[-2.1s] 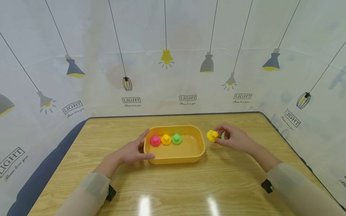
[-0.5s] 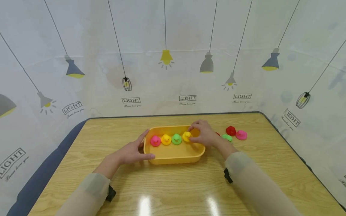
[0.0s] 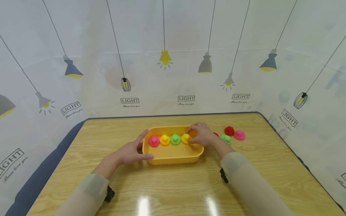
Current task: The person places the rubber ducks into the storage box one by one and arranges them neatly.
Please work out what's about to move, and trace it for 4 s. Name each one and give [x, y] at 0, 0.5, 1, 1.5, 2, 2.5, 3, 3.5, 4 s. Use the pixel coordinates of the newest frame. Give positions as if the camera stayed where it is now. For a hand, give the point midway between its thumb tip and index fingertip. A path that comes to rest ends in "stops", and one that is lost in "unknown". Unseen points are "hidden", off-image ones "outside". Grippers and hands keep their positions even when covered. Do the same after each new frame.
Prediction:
right hand: [187, 137] [186, 137] [186, 137] [186, 137] [185, 136] [191, 132] [208, 136] [225, 146] [238, 143]

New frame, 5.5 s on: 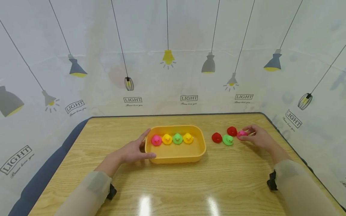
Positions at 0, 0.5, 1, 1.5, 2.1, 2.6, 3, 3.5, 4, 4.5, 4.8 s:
pink rubber duck: [242, 135] [242, 136] [243, 137] [245, 138] [222, 138] [199, 140] [186, 143] [174, 145] [163, 148] [160, 151] [158, 151]
right hand: [237, 132] [236, 134] [239, 135] [240, 135] [220, 137] [199, 140] [186, 142] [174, 143] [164, 146] [161, 149] [160, 149]

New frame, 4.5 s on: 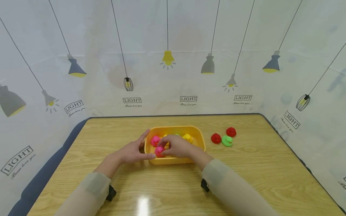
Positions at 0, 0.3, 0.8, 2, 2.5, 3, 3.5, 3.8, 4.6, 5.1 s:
right hand: [160, 149] [159, 150] [157, 149] [181, 143] [203, 143] [223, 146] [234, 140] [231, 139] [226, 141] [226, 142]

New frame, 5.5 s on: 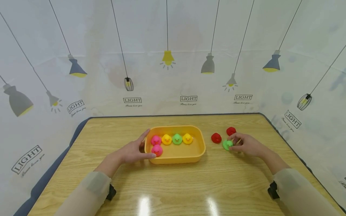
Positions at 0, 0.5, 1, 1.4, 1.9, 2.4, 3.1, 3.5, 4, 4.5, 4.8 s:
green rubber duck: [228, 145] [223, 145] [209, 142] [195, 141] [178, 144] [169, 149] stops
right hand: [226, 144] [222, 144] [209, 141] [195, 141] [179, 142] [170, 147] [168, 147] [169, 147] [177, 144] [190, 141] [196, 142]

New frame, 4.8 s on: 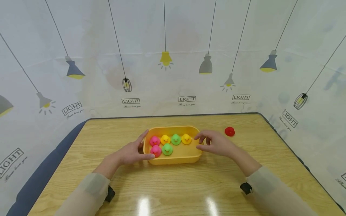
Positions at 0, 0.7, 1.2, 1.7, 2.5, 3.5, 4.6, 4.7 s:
red rubber duck: [230, 131] [230, 131] [230, 131] [230, 131] [229, 131] [230, 132] [206, 135] [204, 135]
right hand: [195, 142] [215, 145] [226, 143] [229, 131] [227, 128] [228, 130] [206, 134] [204, 135]

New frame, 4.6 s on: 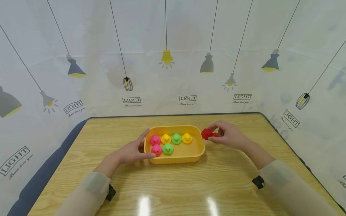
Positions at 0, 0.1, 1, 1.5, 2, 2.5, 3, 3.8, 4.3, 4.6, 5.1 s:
red rubber duck: [207, 134] [205, 135] [185, 145] [180, 145] [180, 148] stops
right hand: [207, 134] [205, 135] [185, 143] [180, 143] [180, 145] [180, 147] [180, 146] [180, 147] [179, 145] [184, 138] [209, 139]

